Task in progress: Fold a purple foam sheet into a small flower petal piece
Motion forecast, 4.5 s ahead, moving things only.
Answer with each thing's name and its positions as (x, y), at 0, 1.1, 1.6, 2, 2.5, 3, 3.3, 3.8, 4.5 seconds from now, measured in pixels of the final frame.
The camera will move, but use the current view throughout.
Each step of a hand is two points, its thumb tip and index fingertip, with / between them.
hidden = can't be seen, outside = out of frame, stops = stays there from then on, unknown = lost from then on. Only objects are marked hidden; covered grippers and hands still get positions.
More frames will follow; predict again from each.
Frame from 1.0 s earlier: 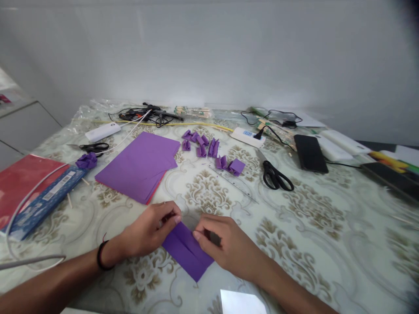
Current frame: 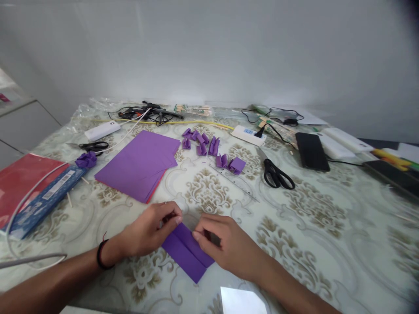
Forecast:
small creased purple sheet: (188, 250) (188, 258) (189, 259) stops
left hand: (180, 217)/(176, 227) (181, 223)/(178, 231) stops

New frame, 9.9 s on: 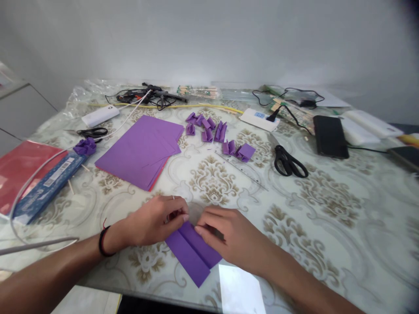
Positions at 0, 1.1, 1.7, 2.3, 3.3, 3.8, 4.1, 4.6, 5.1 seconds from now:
small creased purple sheet: (192, 251) (189, 257) (190, 257) (194, 230) (194, 203) (187, 201) (187, 209) (191, 225) (198, 226)
left hand: (185, 214)/(183, 222) (182, 230)/(182, 231) (177, 238)/(191, 239) (184, 217)/(185, 220) (177, 190)/(179, 176) (179, 201)/(182, 179) (180, 202)/(181, 179) (188, 217)/(194, 196) (190, 223)/(202, 207)
right hand: (198, 226)/(203, 238) (199, 225)/(200, 235) (200, 225)/(199, 234) (199, 215)/(201, 225) (204, 208)/(222, 227) (201, 211)/(211, 225) (203, 208)/(209, 175) (201, 218)/(201, 188) (200, 214)/(207, 184)

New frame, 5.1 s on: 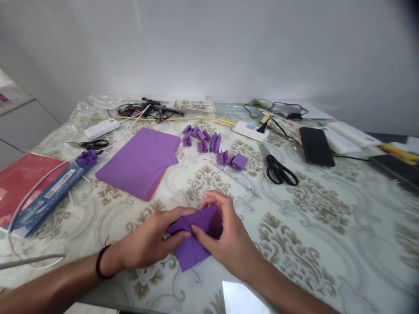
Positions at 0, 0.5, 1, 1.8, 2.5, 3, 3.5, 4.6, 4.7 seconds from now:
small creased purple sheet: (194, 235) (192, 230) (187, 217) (184, 221) (189, 214) (191, 213) (193, 217) (194, 212) (194, 210)
left hand: (187, 232)/(198, 216) (184, 227)/(192, 215) (184, 207)/(183, 213) (183, 207)/(182, 220) (187, 215)/(192, 217) (183, 208)/(181, 220) (183, 212)/(183, 219) (182, 208)/(181, 194) (180, 206)/(177, 189)
right hand: (197, 223)/(203, 194) (204, 219)/(198, 199) (200, 221)/(189, 207) (199, 222)/(193, 215) (201, 217)/(199, 190) (210, 205)/(205, 196) (207, 206)/(201, 206) (218, 208)/(205, 215) (222, 209)/(203, 215)

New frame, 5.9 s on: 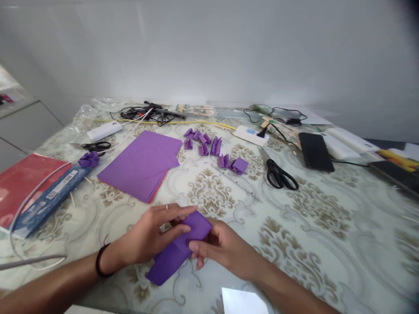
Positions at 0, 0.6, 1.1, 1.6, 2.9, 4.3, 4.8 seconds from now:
small creased purple sheet: (179, 246) (188, 225) (186, 228) (187, 230) (201, 210) (198, 206) (198, 206)
left hand: (187, 227)/(199, 207) (186, 227)/(200, 200) (187, 227)/(203, 206) (187, 225)/(200, 214) (187, 239)/(186, 215) (185, 219)/(187, 224) (184, 213)/(179, 231)
right hand: (187, 244)/(185, 235) (203, 213)/(205, 199) (206, 210)/(209, 206) (203, 215)/(200, 216) (218, 197)/(217, 207) (204, 217)/(200, 227) (206, 216)/(202, 232)

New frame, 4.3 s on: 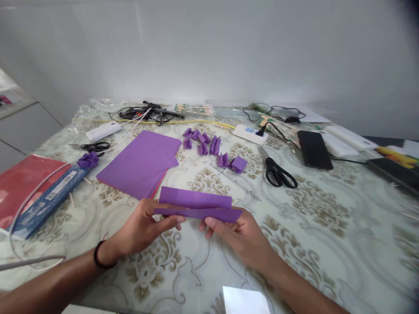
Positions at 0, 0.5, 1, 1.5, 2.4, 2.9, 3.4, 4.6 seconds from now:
small creased purple sheet: (197, 205) (197, 205) (197, 207) (195, 211) (195, 214) (198, 213) (199, 212) (196, 218)
left hand: (184, 218)/(186, 224) (183, 213)/(179, 230) (180, 207)/(178, 222) (181, 212)/(187, 200) (181, 212)/(189, 204) (182, 212)/(190, 203) (182, 212)/(191, 202) (184, 216)/(195, 205)
right hand: (203, 216)/(199, 226) (205, 215)/(201, 231) (205, 213)/(201, 227) (202, 213)/(197, 222) (205, 207)/(205, 216) (210, 200)/(211, 213) (213, 200)/(215, 212) (209, 207)/(214, 213)

